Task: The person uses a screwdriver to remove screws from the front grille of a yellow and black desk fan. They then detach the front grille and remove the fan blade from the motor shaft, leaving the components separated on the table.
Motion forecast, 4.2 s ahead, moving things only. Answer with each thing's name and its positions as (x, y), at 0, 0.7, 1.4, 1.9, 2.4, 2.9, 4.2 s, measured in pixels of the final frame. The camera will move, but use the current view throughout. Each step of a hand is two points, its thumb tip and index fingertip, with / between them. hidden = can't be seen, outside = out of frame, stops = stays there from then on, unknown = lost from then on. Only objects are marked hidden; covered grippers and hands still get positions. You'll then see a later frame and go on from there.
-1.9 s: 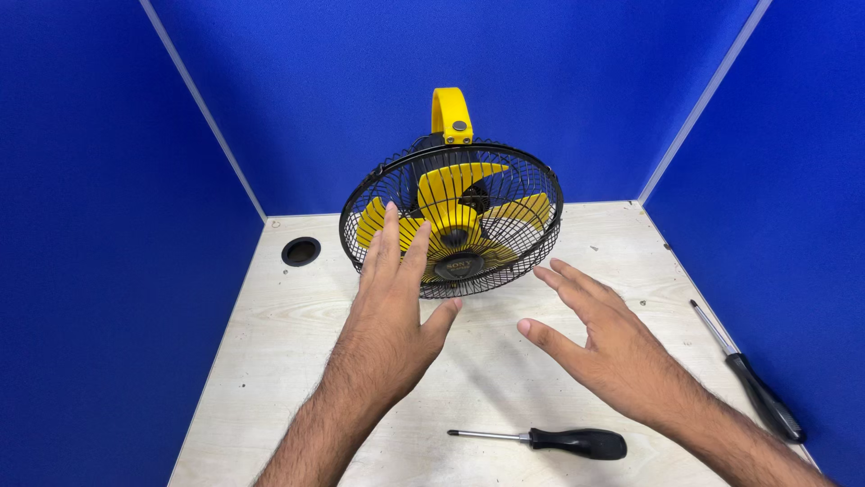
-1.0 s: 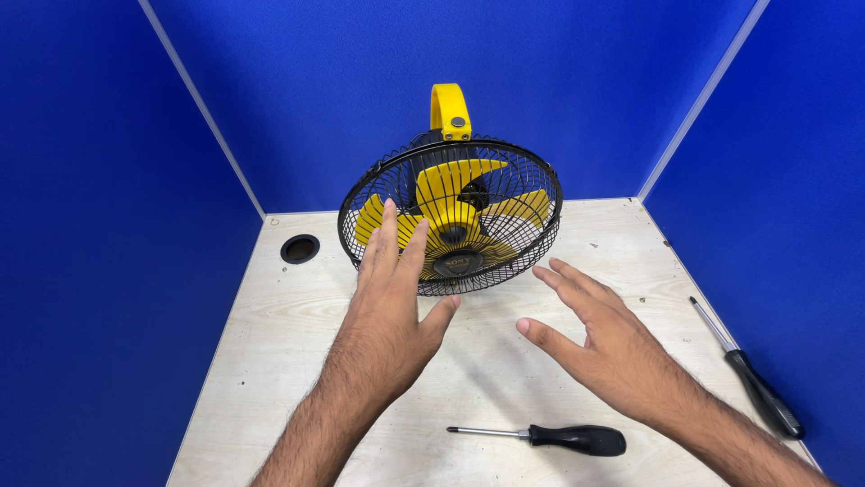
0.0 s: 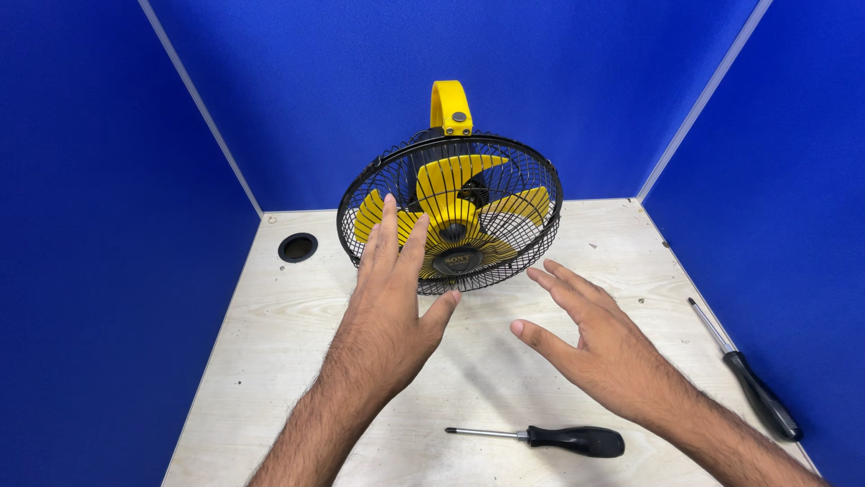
yellow and black desk fan: (450, 204) (450, 204) (457, 213) (473, 215) (485, 226) (486, 228) (487, 277)
black-handled screwdriver: (551, 438) (551, 438) (552, 408) (571, 394) (583, 387) (576, 376) (585, 422)
left hand: (452, 295)/(418, 215) (441, 277)/(394, 185) (423, 243)/(386, 175) (475, 220)/(430, 155) (488, 286)/(454, 205) (470, 257)/(412, 243) (391, 292)/(393, 297)
right hand: (516, 328)/(535, 272) (522, 468)/(523, 422) (543, 421)/(537, 404) (552, 360)/(539, 379) (549, 352)/(545, 357) (561, 317)/(563, 344) (576, 381)/(589, 370)

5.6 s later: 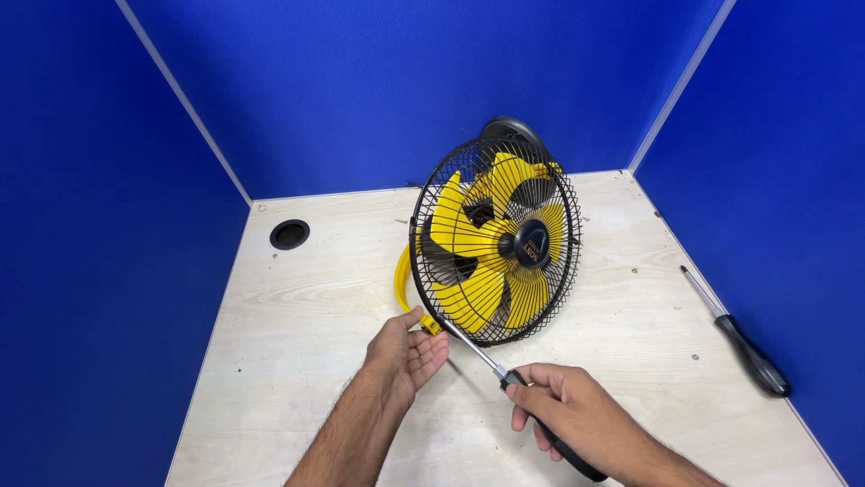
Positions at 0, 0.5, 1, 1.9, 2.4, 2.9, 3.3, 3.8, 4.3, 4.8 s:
black-handled screwdriver: (524, 395) (524, 398) (522, 404) (519, 405) (518, 397) (519, 392) (522, 391) (524, 389) (529, 386) (527, 370)
left hand: (416, 310)/(433, 333) (419, 311)/(441, 334) (428, 309)/(445, 330) (430, 313)/(443, 327) stops
right hand: (509, 387)/(505, 405) (515, 397)/(506, 393) (510, 395)/(507, 418) (500, 386)/(511, 416) (506, 381)/(511, 412) (504, 374)/(512, 411) (514, 369)/(508, 411) (517, 368)/(514, 411) (519, 362)/(518, 403) (513, 356)/(525, 392)

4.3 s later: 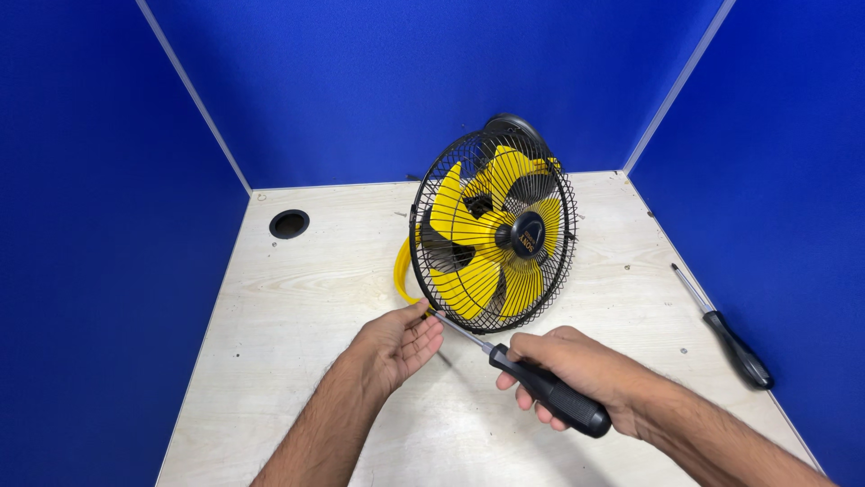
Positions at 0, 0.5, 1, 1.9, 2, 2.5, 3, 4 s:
black-handled screwdriver: (519, 369) (518, 354) (518, 355) (514, 351) stops
right hand: (510, 346)/(508, 386) (505, 340)/(515, 376) (510, 345)/(520, 376) (506, 354)/(520, 371) stops

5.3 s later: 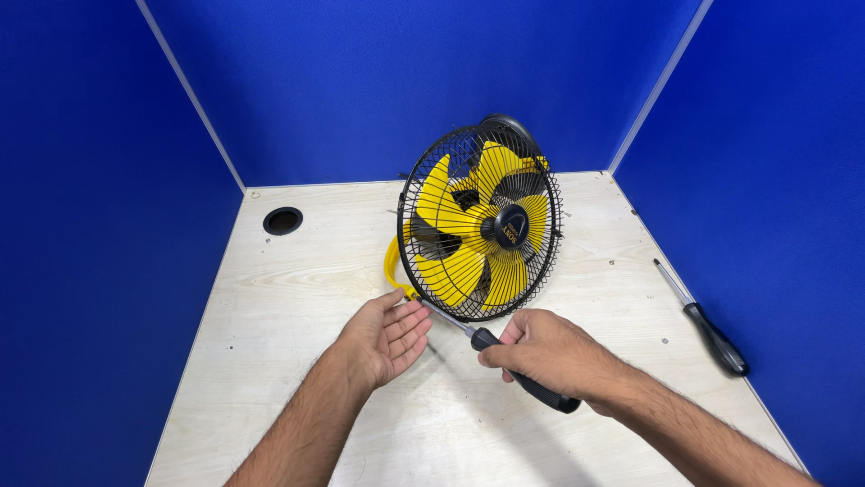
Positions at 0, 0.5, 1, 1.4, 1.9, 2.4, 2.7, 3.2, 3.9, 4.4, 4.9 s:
right hand: (490, 363)/(511, 364) (481, 355)/(501, 361) (476, 351)/(488, 369) (473, 343)/(481, 371) (467, 351)/(483, 374) (477, 342)/(485, 376) (471, 356)/(485, 372) (472, 348)/(485, 375) (476, 367)/(491, 375) (473, 346)/(483, 376) (472, 370)/(489, 372)

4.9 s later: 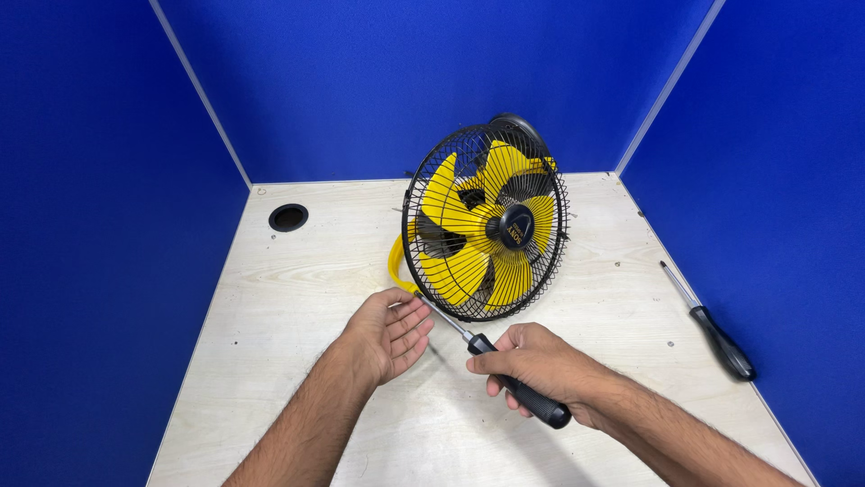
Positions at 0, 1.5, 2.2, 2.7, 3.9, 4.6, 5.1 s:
left hand: (406, 295)/(423, 303) (411, 296)/(407, 296) (411, 303)/(398, 297) (414, 296)/(413, 285) (416, 299)/(415, 291) stops
right hand: (476, 367)/(493, 369) (485, 365)/(502, 362) (489, 358)/(503, 372) (481, 350)/(491, 368) (471, 356)/(481, 359) (482, 337)/(483, 371) (480, 351)/(494, 369)

